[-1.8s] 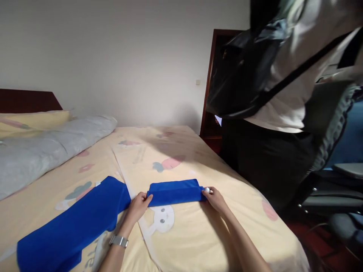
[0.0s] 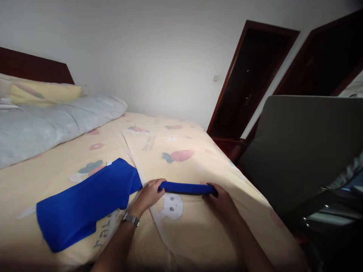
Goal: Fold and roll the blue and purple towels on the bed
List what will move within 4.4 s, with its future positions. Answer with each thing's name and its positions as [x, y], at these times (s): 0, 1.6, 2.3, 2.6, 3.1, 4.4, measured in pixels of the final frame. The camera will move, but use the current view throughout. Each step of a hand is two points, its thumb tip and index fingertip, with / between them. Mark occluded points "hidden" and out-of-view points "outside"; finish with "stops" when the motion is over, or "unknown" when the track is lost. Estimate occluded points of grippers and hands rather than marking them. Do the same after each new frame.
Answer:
blue towel folded into a strip: [187, 188] [202, 215] [240, 172] [242, 184] [241, 185] [260, 189]
loose blue towel: [88, 204] [88, 204] [88, 204] [88, 204] [88, 204] [155, 228]
left hand: [164, 188]/[168, 181] [163, 215]/[165, 212] [152, 177]/[150, 174] [134, 178]/[133, 175] unknown
right hand: [211, 193]/[208, 183] [233, 212]/[231, 215] [260, 188]/[260, 189] [250, 197]/[253, 198] [252, 198]/[258, 203] [185, 233]/[183, 225]

